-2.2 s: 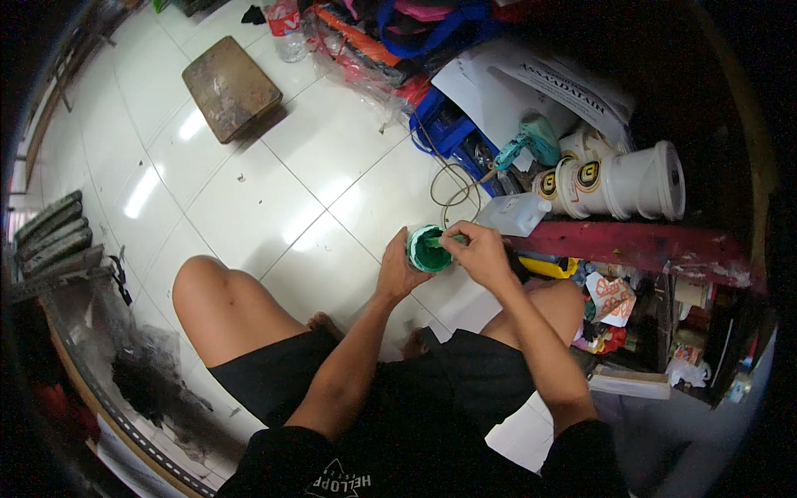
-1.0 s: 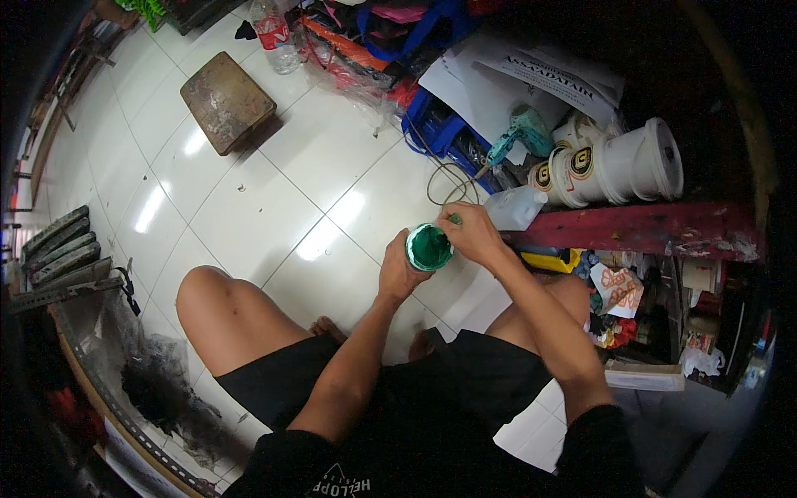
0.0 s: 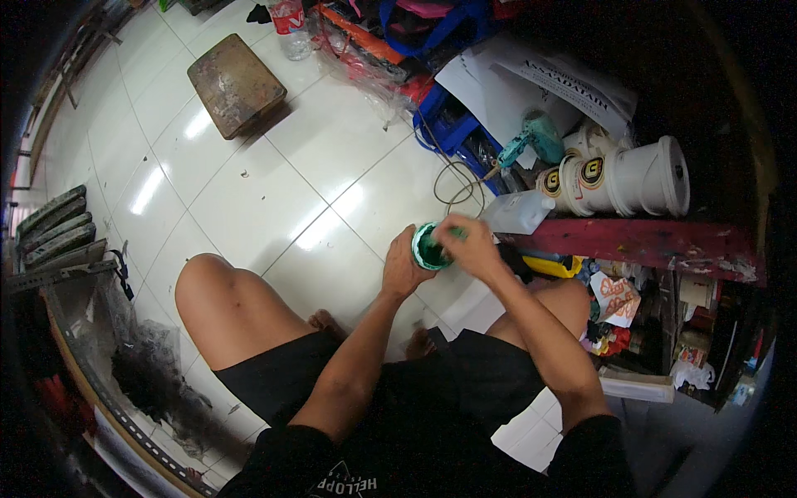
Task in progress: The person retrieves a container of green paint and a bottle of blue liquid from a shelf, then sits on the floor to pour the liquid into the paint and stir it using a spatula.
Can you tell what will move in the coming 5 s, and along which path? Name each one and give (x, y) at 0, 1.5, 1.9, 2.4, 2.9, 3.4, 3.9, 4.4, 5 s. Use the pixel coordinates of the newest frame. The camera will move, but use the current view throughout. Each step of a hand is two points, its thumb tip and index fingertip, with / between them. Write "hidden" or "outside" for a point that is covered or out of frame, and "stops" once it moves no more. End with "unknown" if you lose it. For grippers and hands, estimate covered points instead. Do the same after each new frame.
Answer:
white tub of green paint: (430, 247) (430, 244) (435, 230) stops
green-stained spatula: (447, 240) (442, 245) (439, 214) stops
beige lidded jar: (696, 291) (696, 291) (696, 291) (696, 291) (696, 291) (696, 291) (701, 255) hidden hidden
left hand: (436, 269)/(413, 226) (433, 264)/(413, 225) (431, 252)/(406, 213) (403, 258)/(381, 263) (550, 220)/(537, 201) unknown
right hand: (440, 239)/(442, 240) (451, 267)/(439, 258) (503, 239)/(504, 222) (540, 316)/(540, 313) (569, 317)/(571, 311) (686, 295)/(690, 306) (691, 245)/(699, 268) (674, 185)/(696, 202) (674, 217)/(686, 234)

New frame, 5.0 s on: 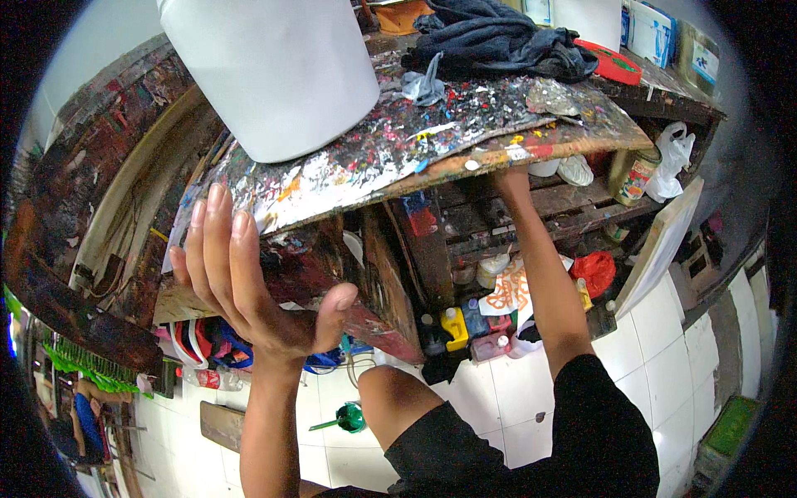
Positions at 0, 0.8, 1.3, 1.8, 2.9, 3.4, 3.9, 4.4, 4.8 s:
rectangular bottle of blue liquid: (474, 319) (474, 319) (474, 319) (474, 319) (474, 319) (474, 319) (483, 304) (427, 372) (366, 430)
small blue-stained bottle cap: (472, 304) (472, 304) (472, 304) (472, 304) (472, 304) (472, 304) (489, 268) (489, 296) (369, 421)
left hand: (358, 289)/(242, 208) (355, 295)/(231, 206) (351, 294)/(236, 204) (352, 285)/(233, 197) (334, 260)/(257, 205) (338, 254)/(262, 210) (348, 251)/(246, 204) (397, 389)/(381, 363) (410, 437)/(368, 408)
right hand: (484, 155)/(512, 135) (500, 139)/(514, 126) (485, 155)/(506, 144) (561, 186)/(564, 170) (528, 298)/(531, 289) (490, 320)/(493, 313) (488, 287)/(506, 290) (494, 309)/(507, 317) (372, 440)/(382, 438)

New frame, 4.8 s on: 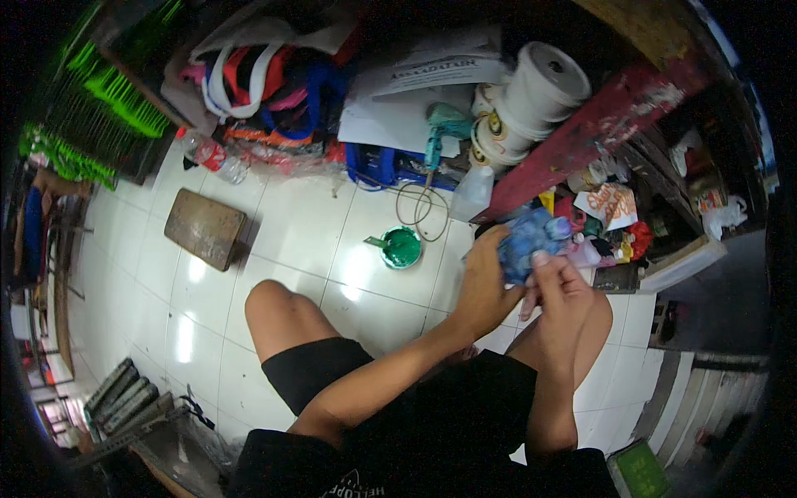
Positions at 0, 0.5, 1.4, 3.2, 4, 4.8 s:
rectangular bottle of blue liquid: (528, 244) (410, 290) (420, 296) (366, 283) (360, 287) (337, 268)
small blue-stained bottle cap: (560, 228) (436, 276) (446, 279) hidden (402, 209) hidden
left hand: (525, 280)/(505, 225) (417, 312)/(401, 277) (420, 317)/(407, 287) (363, 308)/(349, 273) (359, 309)/(343, 280) (342, 284)/(338, 254)
right hand: (539, 257)/(534, 262) (435, 276)/(450, 275) (444, 287)/(443, 276) (593, 169)/(591, 164) (404, 220)/(397, 203) (423, 224)/(425, 210)

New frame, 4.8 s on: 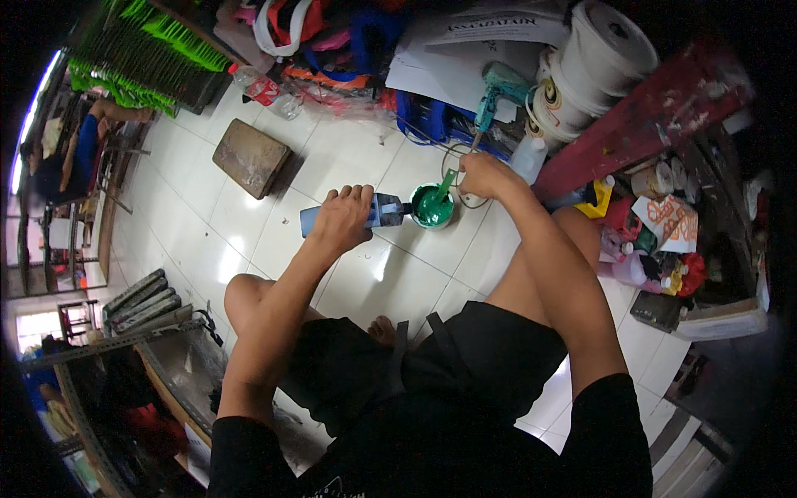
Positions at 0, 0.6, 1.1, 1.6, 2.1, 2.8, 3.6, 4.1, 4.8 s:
rectangular bottle of blue liquid: (361, 214) (360, 206) (359, 197) (358, 193) (360, 192) (359, 190) (361, 186) (363, 186) (394, 202)
left hand: (362, 232)/(363, 200) (363, 221)/(373, 192) (363, 212)/(377, 181) (363, 210)/(380, 179) (365, 204)/(382, 180) (367, 202)/(384, 176) (367, 200)/(386, 173) (370, 202)/(388, 173) (372, 216)/(377, 187)
right hand: (460, 188)/(467, 173) (471, 176)/(476, 160) (485, 169)/(485, 161) (479, 175)/(482, 158) (480, 176)/(484, 158) (480, 176)/(483, 158) (481, 171)/(485, 159) (478, 175)/(483, 159) (477, 181)/(482, 162)

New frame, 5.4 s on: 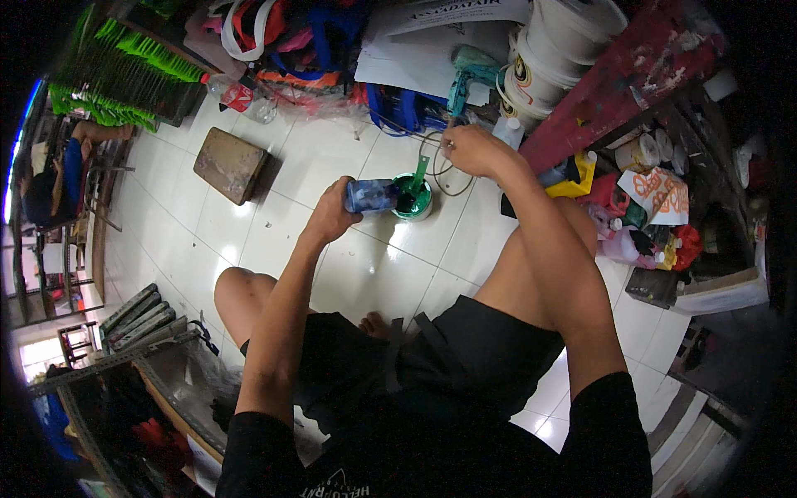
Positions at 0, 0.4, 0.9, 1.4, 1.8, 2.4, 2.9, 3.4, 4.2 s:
white tub of green paint: (412, 198) (412, 198) (409, 200) (417, 209) (419, 209) (422, 212) (426, 209) stops
green-stained spatula: (420, 173) (422, 185) (419, 189) (436, 205) (434, 198) (431, 205) (434, 196) (446, 199) (439, 214)
rectangular bottle of blue liquid: (370, 195) (343, 195) stops
left hand: (359, 218)/(354, 186) (362, 213)/(343, 189) (424, 235)/(402, 188) (441, 233)/(414, 190) (441, 233)/(415, 190) (443, 236)/(420, 191) stops
right hand: (445, 150)/(446, 149) (432, 185)/(434, 180) (437, 200)/(441, 199) (454, 204)/(455, 202) (450, 207)/(452, 206) (451, 216)/(454, 212) (454, 211)/(456, 208) (459, 208)/(463, 206) (458, 216)/(462, 213)

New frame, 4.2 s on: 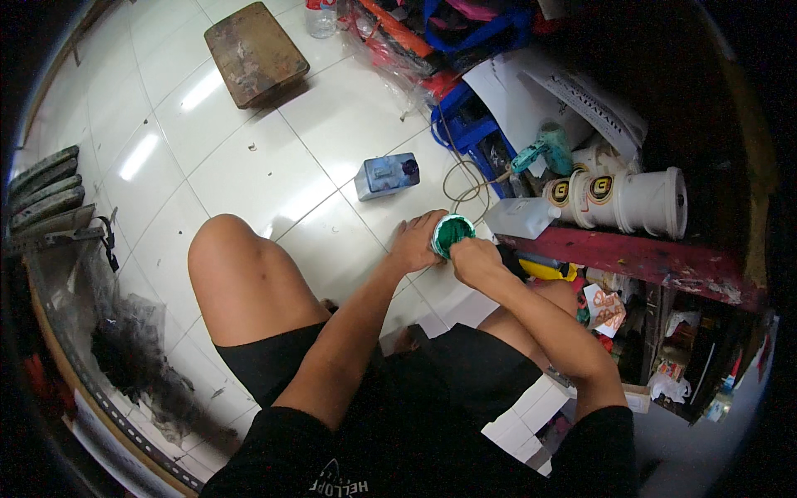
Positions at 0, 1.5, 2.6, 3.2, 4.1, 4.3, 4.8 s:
green-stained spatula: (455, 242) (458, 234) (470, 227) (465, 231) (472, 231) stops
right hand: (469, 252)/(471, 250) (465, 254)/(470, 252) (475, 224)/(475, 221) (462, 234)/(460, 229) (468, 232)/(468, 230) (469, 229)/(468, 229) (468, 236)/(466, 233)

